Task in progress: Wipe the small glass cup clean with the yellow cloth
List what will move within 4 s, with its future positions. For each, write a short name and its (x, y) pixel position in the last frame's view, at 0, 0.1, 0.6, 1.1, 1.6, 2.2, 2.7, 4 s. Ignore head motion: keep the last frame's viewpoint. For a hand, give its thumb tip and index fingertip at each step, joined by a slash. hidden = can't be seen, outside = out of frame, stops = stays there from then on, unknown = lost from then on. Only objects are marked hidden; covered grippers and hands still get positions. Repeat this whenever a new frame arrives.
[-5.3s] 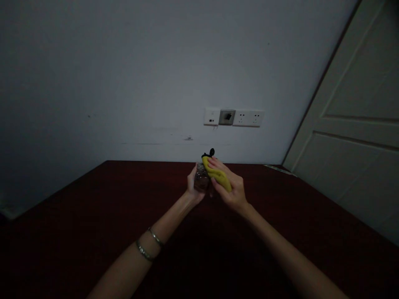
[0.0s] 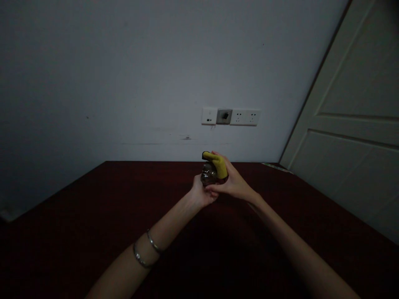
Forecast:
small glass cup: (209, 174) (210, 174) (214, 169) (216, 168) (215, 168) (214, 169) (210, 167) (208, 171)
yellow cloth with dark backing: (217, 163) (218, 163) (225, 160) (226, 159) (225, 161) (227, 160) (226, 159) (217, 166)
right hand: (208, 191)/(212, 152) (209, 188)/(213, 152) (215, 168)/(221, 150) (219, 166)/(219, 156) (217, 170)/(219, 154) (227, 156)/(223, 156) (227, 156)/(223, 155) (212, 170)/(208, 159)

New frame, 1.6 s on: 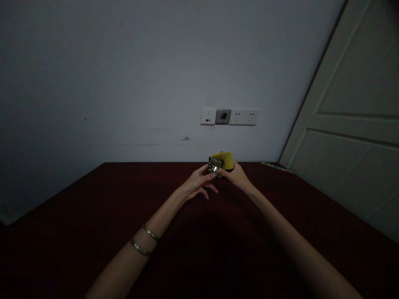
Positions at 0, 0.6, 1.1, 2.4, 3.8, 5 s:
small glass cup: (214, 168) (214, 169) (210, 167) (207, 171) (207, 171) (210, 174)
yellow cloth with dark backing: (225, 160) (226, 159) (226, 159) (217, 165) (215, 166) (219, 163)
left hand: (215, 177)/(217, 166) (216, 180)/(215, 163) (214, 180)/(208, 161) (216, 184)/(210, 166) (216, 184)/(210, 166) (219, 190)/(216, 162)
right hand: (217, 170)/(218, 154) (227, 156)/(223, 155) (227, 156)/(223, 155) (211, 169)/(207, 158) (212, 173)/(208, 163) (212, 166)/(209, 159)

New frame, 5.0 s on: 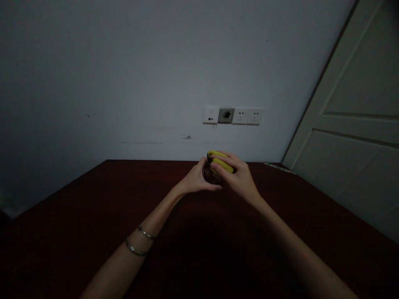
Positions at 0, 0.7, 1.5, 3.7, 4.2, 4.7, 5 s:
yellow cloth with dark backing: (221, 162) (226, 159) (223, 165) (236, 199) (238, 205) (242, 205) (242, 169)
left hand: (220, 190)/(217, 161) (221, 188)/(220, 167) (216, 170)/(217, 168) (206, 189)/(208, 153) (213, 191)/(211, 153) (211, 187)/(209, 162) (212, 190)/(210, 164)
right hand: (214, 165)/(211, 157) (232, 151)/(223, 149) (224, 169)/(215, 153) (214, 179)/(216, 158) (214, 175)/(210, 166) (219, 175)/(217, 161) (240, 154)/(240, 144)

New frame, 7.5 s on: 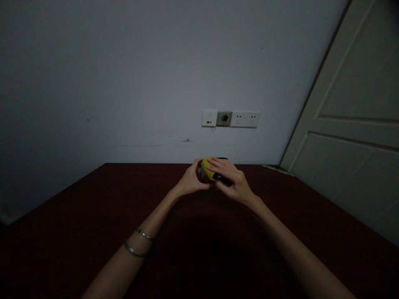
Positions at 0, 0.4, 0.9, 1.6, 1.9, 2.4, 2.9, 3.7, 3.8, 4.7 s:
yellow cloth with dark backing: (212, 169) (219, 169) (220, 170) (217, 169) (209, 172) (217, 167) (220, 169) (220, 170) (219, 169) (213, 170)
left hand: (214, 186)/(209, 161) (216, 187)/(213, 159) (216, 190)/(214, 160) (216, 191)/(214, 166) (210, 187)/(210, 166) (214, 185)/(209, 164) (216, 189)/(213, 165) (216, 190)/(213, 164) (214, 188)/(212, 164) (211, 176)/(211, 169)
right hand: (217, 182)/(206, 167) (217, 167)/(213, 156) (217, 165)/(213, 159) (212, 169)/(208, 161) (207, 182)/(201, 173) (214, 171)/(211, 161) (219, 165)/(214, 159) (217, 165)/(212, 159) (217, 167)/(212, 160) (205, 191)/(206, 158)

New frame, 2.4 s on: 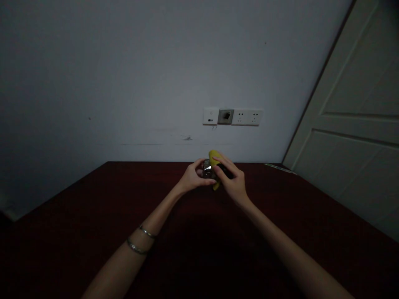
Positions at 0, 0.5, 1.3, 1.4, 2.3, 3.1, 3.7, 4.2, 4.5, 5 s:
small glass cup: (209, 169) (213, 172) (213, 172) (211, 170) (205, 171) (204, 171) (209, 169) (206, 171) (206, 170) (200, 168)
left hand: (216, 183)/(211, 162) (217, 187)/(214, 163) (217, 188)/(214, 162) (216, 186)/(213, 162) (212, 174)/(213, 167) (207, 172)/(211, 170) (215, 189)/(211, 161) (215, 189)/(211, 164) (214, 190)/(209, 164) (211, 185)/(205, 157)
right hand: (215, 168)/(213, 159) (221, 162)/(215, 157) (218, 162)/(214, 156) (218, 165)/(213, 158) (207, 188)/(208, 156) (205, 183)/(209, 153) (214, 168)/(215, 149) (208, 175)/(210, 151) (216, 163)/(213, 152) (210, 173)/(205, 160)

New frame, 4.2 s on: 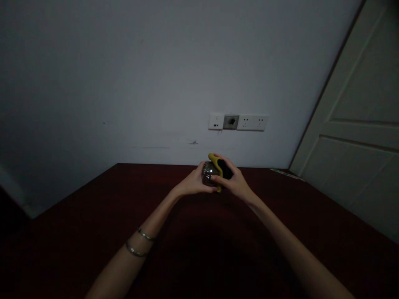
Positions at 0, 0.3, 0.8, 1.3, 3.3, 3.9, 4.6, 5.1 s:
left hand: (218, 191)/(215, 168) (217, 193)/(213, 168) (215, 187)/(210, 161) (214, 187)/(210, 162) unknown
right hand: (212, 177)/(214, 155) (220, 167)/(217, 156) (214, 176)/(209, 164) (211, 179)/(208, 171) (217, 175)/(212, 166) (218, 171)/(213, 164) (221, 167)/(218, 158) (223, 164)/(218, 158)

